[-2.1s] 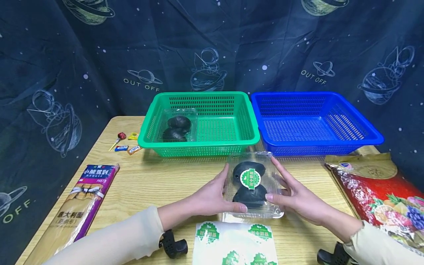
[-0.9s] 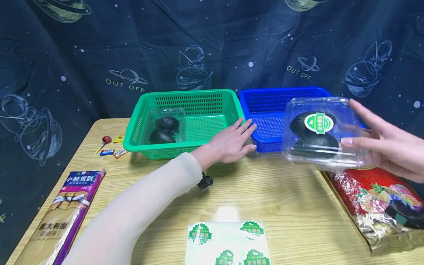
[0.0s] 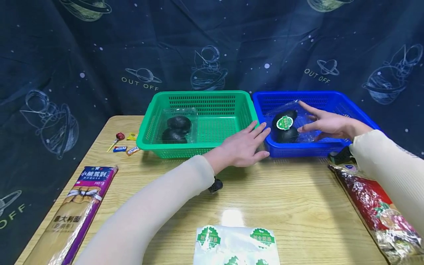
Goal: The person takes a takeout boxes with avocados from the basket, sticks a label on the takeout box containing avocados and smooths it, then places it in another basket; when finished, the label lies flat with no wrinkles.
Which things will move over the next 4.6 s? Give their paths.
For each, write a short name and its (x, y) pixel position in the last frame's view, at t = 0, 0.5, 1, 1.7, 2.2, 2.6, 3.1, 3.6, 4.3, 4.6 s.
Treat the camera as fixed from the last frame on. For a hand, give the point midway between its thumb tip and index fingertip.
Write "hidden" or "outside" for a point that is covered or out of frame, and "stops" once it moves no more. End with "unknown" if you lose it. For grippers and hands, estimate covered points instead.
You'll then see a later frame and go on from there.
right hand: (292, 116) (292, 122) (289, 127) (281, 125) (246, 128) (244, 129) (240, 126) (188, 121) (175, 120) (170, 111)

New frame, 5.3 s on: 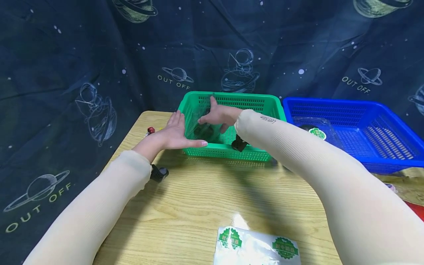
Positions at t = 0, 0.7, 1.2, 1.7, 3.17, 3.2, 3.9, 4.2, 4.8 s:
clear plastic box of avocados: (204, 123) (232, 106) (274, 203) (260, 196) (260, 191) stops
right hand: (200, 108) (251, 96) (293, 179) (276, 178) (269, 164) (270, 165) (275, 176) (282, 176) (270, 259)

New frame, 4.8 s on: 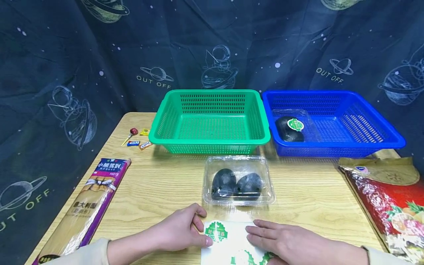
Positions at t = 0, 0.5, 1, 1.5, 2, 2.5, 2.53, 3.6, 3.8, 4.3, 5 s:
round green and white label: (216, 232) (216, 232) (216, 232) (218, 231) (222, 224) (248, 168) (248, 167) (235, 175) stops
left hand: (203, 226) (208, 232) (207, 224) (206, 224) (206, 224) (195, 211) (193, 208) (219, 177) (219, 177) unknown
right hand: (248, 246) (241, 238) (210, 224) (208, 224) (215, 215) (239, 161) (239, 161) (225, 169) (226, 169) (227, 169) (230, 187)

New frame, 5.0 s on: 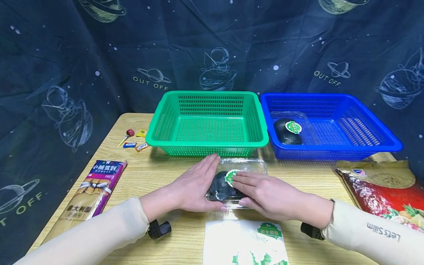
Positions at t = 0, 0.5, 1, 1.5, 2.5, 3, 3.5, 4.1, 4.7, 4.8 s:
right hand: (228, 190) (216, 191) unknown

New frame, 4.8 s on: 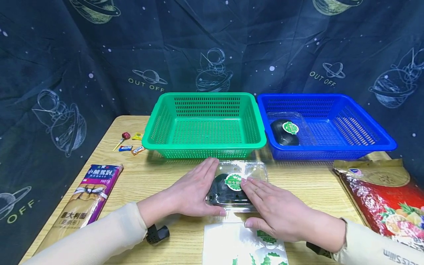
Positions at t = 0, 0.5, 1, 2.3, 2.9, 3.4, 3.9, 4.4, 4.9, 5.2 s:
right hand: (236, 200) (223, 194) (216, 200) (235, 205) (225, 202) (217, 202) (223, 207) (240, 205) (230, 201) (225, 201)

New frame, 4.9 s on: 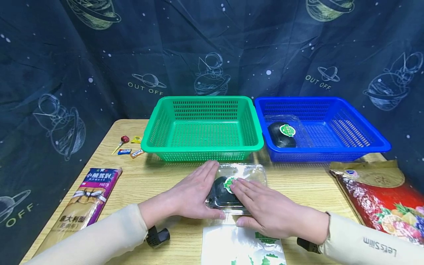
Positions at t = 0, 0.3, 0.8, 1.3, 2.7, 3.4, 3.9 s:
right hand: (229, 202) (224, 202) (213, 196) (221, 196) (214, 202) (232, 205) (248, 184)

